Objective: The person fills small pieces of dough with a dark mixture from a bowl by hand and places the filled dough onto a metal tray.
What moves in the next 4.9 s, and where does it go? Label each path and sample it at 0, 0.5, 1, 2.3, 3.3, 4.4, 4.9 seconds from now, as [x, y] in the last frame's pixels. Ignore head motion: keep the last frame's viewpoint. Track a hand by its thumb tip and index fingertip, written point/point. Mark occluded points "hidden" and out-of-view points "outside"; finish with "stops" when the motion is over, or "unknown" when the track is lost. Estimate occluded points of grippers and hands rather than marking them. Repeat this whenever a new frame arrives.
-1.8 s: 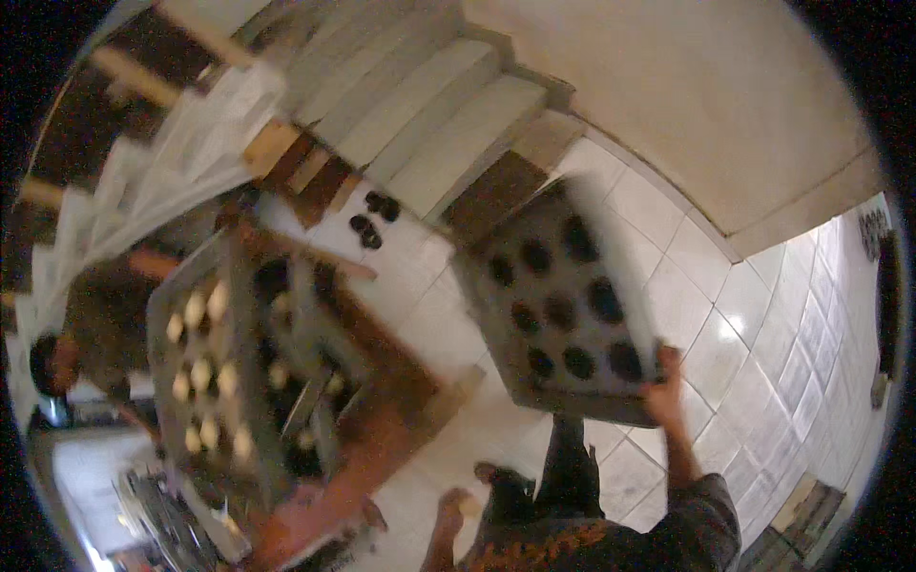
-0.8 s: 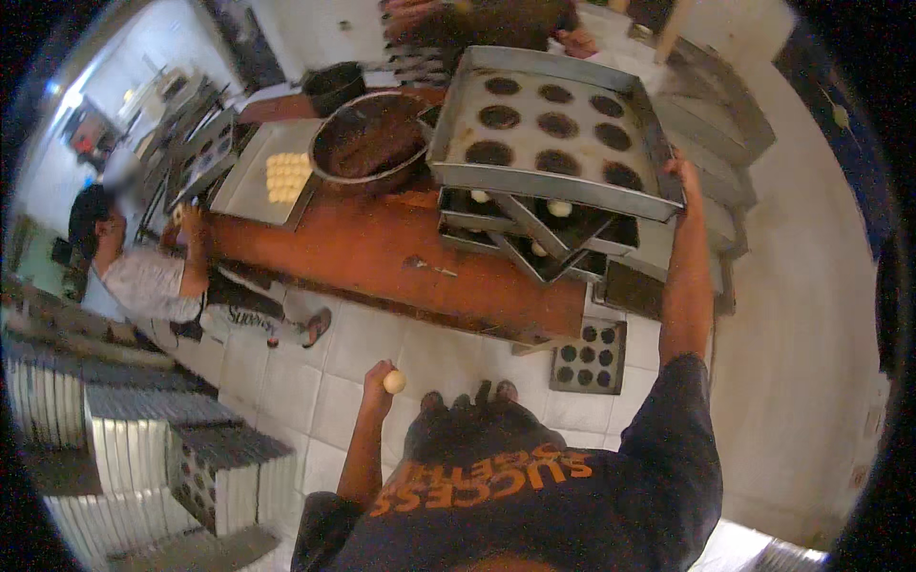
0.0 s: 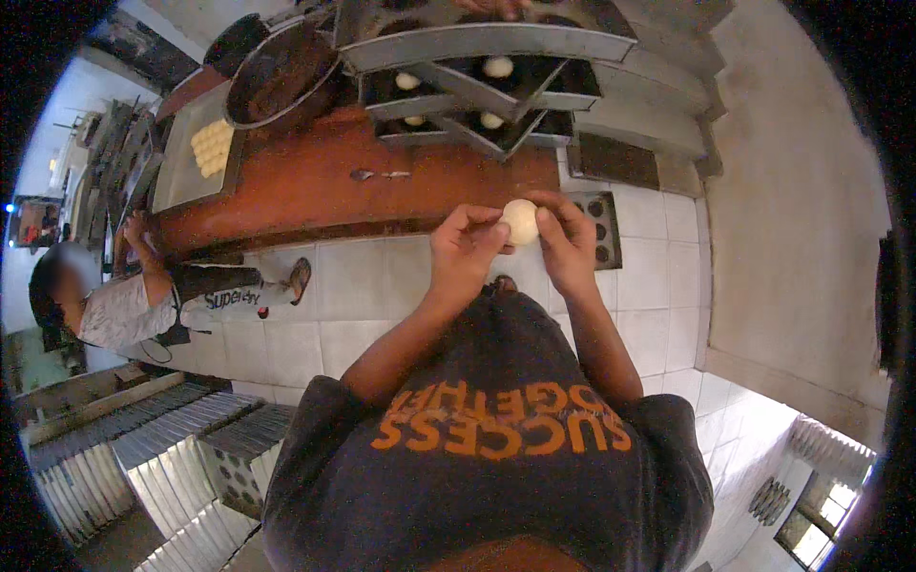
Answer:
pale dough ball: [520, 222] [416, 283] [443, 277] [596, 28] stops
pale dough ball: hidden hidden hidden hidden [294, 213] [253, 209] [294, 141]
metal spoon: [378, 174] [378, 174] [378, 174] [378, 174] [378, 174] [285, 98] [310, 130]
left hand: [502, 224]/[502, 219] [395, 293]/[387, 281] [432, 279]/[429, 259] [248, 184]/[250, 183] [296, 207]/[301, 204] [245, 209]/[259, 203] [281, 140]/[296, 133]
right hand: [543, 213]/[530, 198] [426, 269]/[405, 266] [455, 260]/[427, 259] outside [401, 189]/[400, 177] [288, 98]/[281, 98] [313, 134]/[302, 116]

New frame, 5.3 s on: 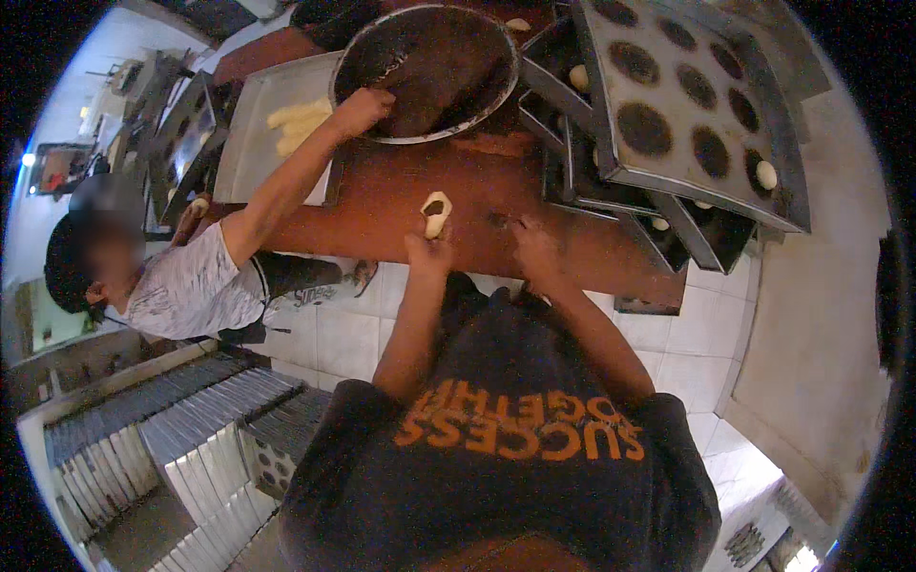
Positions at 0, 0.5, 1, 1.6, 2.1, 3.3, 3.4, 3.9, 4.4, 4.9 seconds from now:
pale dough ball: [435, 213] [528, 241] [618, 251] [582, 231] [552, 255] [681, 318] [682, 319] [675, 310] [665, 295] [668, 290]
metal spoon: [508, 222] [523, 224] [537, 226] stops
left hand: [419, 214]/[428, 206] [503, 233]/[530, 225] [614, 234]/[621, 233] [596, 225]/[595, 229] [566, 254]/[570, 249] [688, 318]/[688, 310] [689, 321]/[687, 314] [687, 320]/[682, 307] [665, 301]/[666, 290] [666, 298]/[665, 281]
right hand: [519, 247]/[511, 222] [545, 241]/[542, 232] [634, 255]/[641, 246] [591, 252]/[600, 240] [568, 269]/[574, 263] [686, 327]/[698, 319] [685, 332]/[697, 320] [680, 326]/[689, 318] [666, 315]/[679, 305] [678, 316]/[689, 309]

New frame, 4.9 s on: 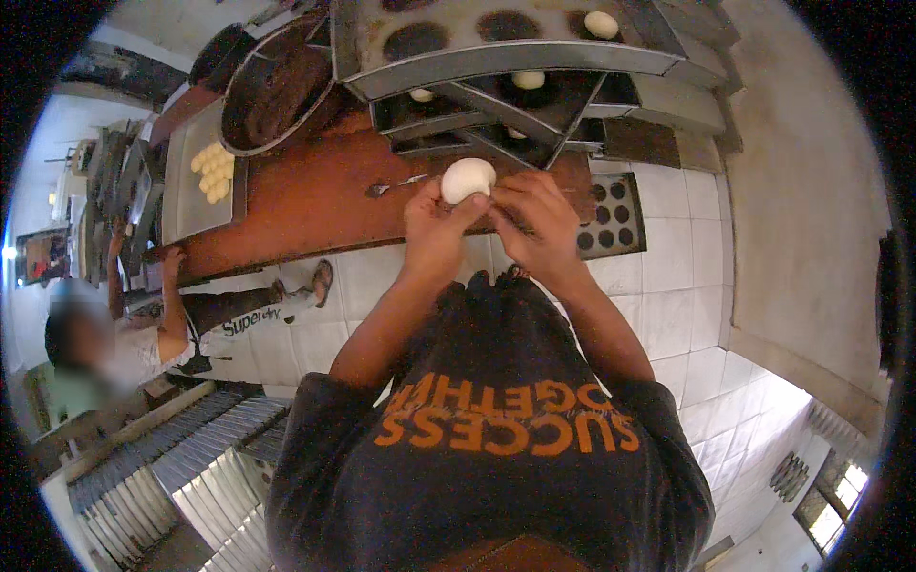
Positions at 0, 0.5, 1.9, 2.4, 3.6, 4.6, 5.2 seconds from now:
pale dough ball: [468, 182] [568, 200] [510, 23] [524, 37] stops
pale dough ball: hidden hidden hidden [225, 197] [297, 225] [287, 229] [330, 186]
metal spoon: [395, 184] [395, 184] [395, 184] [395, 184] [403, 181] [314, 118] [344, 174]
left hand: [480, 194]/[475, 175] [552, 212]/[567, 190] [341, 211]/[336, 196] [228, 192]/[225, 189] [305, 231]/[296, 220] [273, 232]/[289, 224] [309, 189]/[325, 175]
right hand: [497, 208]/[500, 191] [592, 188]/[568, 179] [551, 17]/outside [541, 8]/[543, 1] [399, 186]/[394, 178] [314, 118]/[310, 114] [362, 179]/[337, 170]

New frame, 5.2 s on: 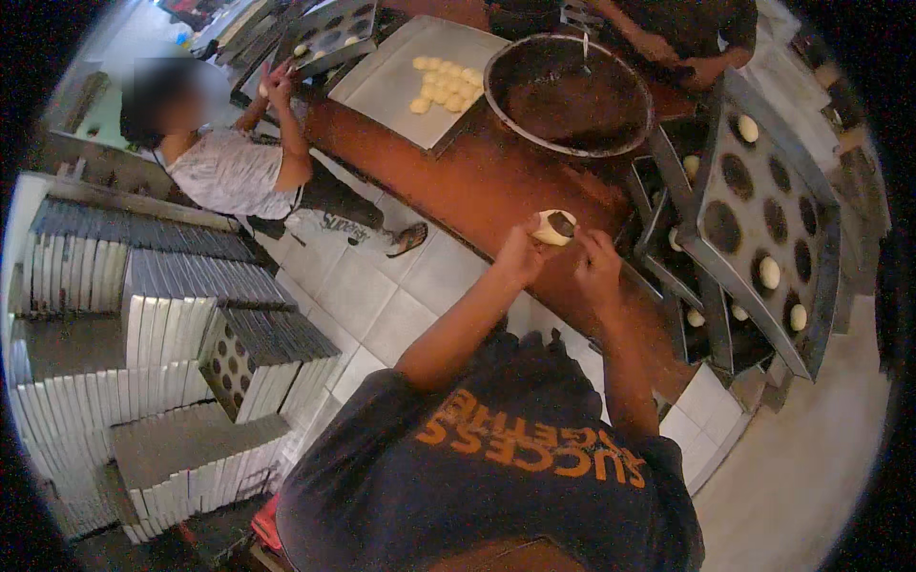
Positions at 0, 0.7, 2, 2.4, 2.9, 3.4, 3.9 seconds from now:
pale dough ball: [554, 227] [573, 287] [612, 304] [659, 392] [678, 439] [679, 416] [690, 418]
metal spoon: [575, 233] hidden hidden [594, 297] stops
left hand: [536, 212]/[557, 214] [563, 283]/[573, 277] [619, 305]/[627, 310] [673, 409]/[673, 404] [688, 456]/[689, 449] [690, 431]/[691, 426] [698, 443]/[701, 429]
right hand: [586, 252]/[578, 227] [597, 279]/[593, 273] [617, 329]/[631, 318] [662, 419]/[671, 416] [682, 465]/[693, 463] [684, 448]/[696, 445] [686, 446]/[703, 443]

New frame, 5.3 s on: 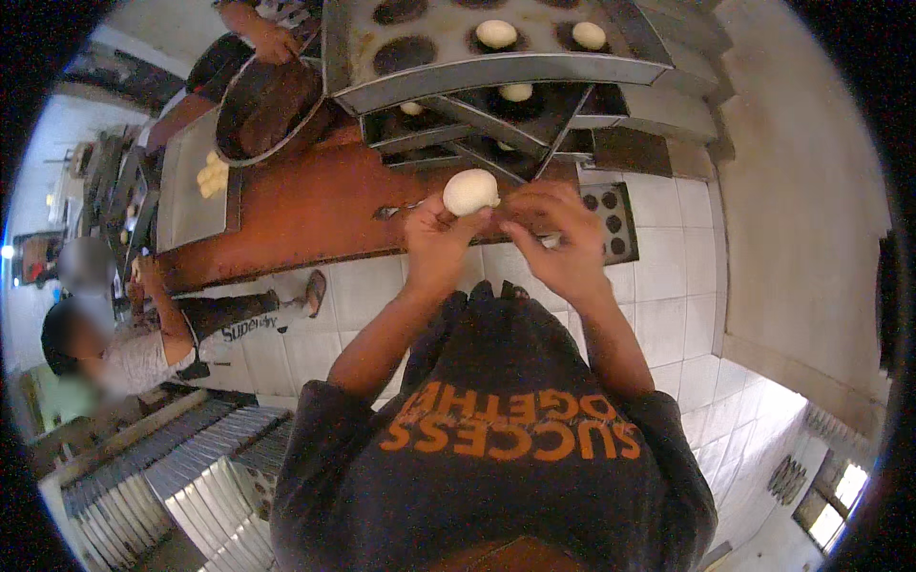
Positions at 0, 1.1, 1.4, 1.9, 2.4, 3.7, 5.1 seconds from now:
pale dough ball: [469, 193] [525, 218] [426, 7] [402, 50] stops
pale dough ball: hidden hidden hidden hidden [216, 199] [296, 234] [330, 238]
metal spoon: [398, 209] [398, 209] [398, 209] [398, 209] [398, 209] [319, 146] [441, 216]
left hand: [489, 212]/[483, 191] [503, 231]/[489, 203] [287, 237]/[276, 228] [220, 217]/[216, 215] [222, 192]/[220, 195] [290, 235]/[299, 231] [309, 241]/[325, 227]
right hand: [520, 226]/[526, 206] [544, 199]/[518, 196] [427, 21]/outside [446, 25]/[443, 14] [380, 227]/[377, 217] [300, 145]/[299, 138] [417, 226]/[412, 211]

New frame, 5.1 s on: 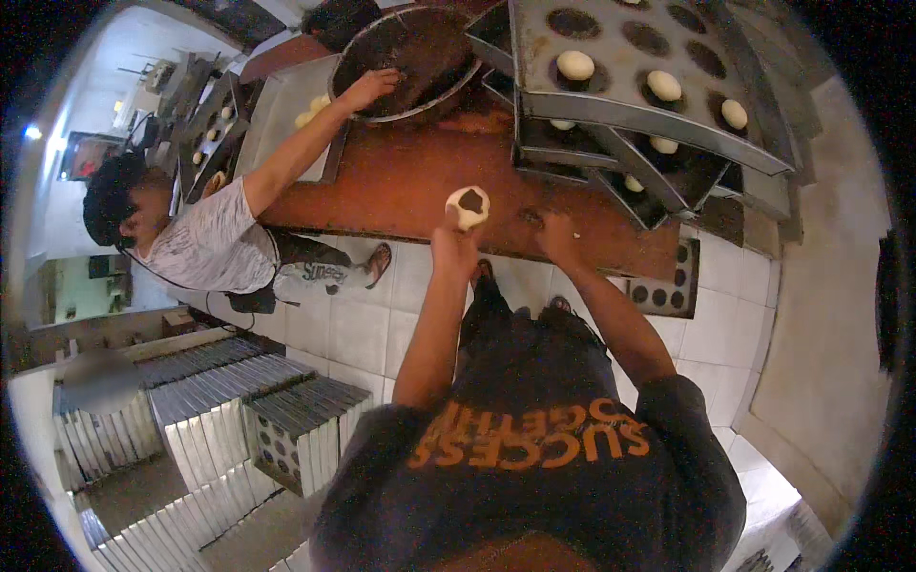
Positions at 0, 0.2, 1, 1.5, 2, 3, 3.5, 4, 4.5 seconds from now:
pale dough ball: [467, 207] [516, 238] [662, 239] [580, 217] [534, 200] [654, 264] [644, 263] [616, 241] [519, 201]
left hand: [448, 203]/[462, 196] [491, 226]/[510, 221] [666, 236]/[662, 226] [592, 214]/[587, 204] [538, 198]/[546, 195] [660, 269]/[660, 259] [652, 261]/[654, 260] [620, 244]/[627, 238] [528, 209]/[535, 200]
right hand: [536, 223]/[534, 208] [539, 221]/[533, 212] [663, 251]/[673, 244] [592, 226]/[598, 213] [552, 218]/[553, 208] [663, 282]/[671, 273] [650, 283]/[658, 273] [626, 259]/[633, 251] [535, 222]/[536, 207]

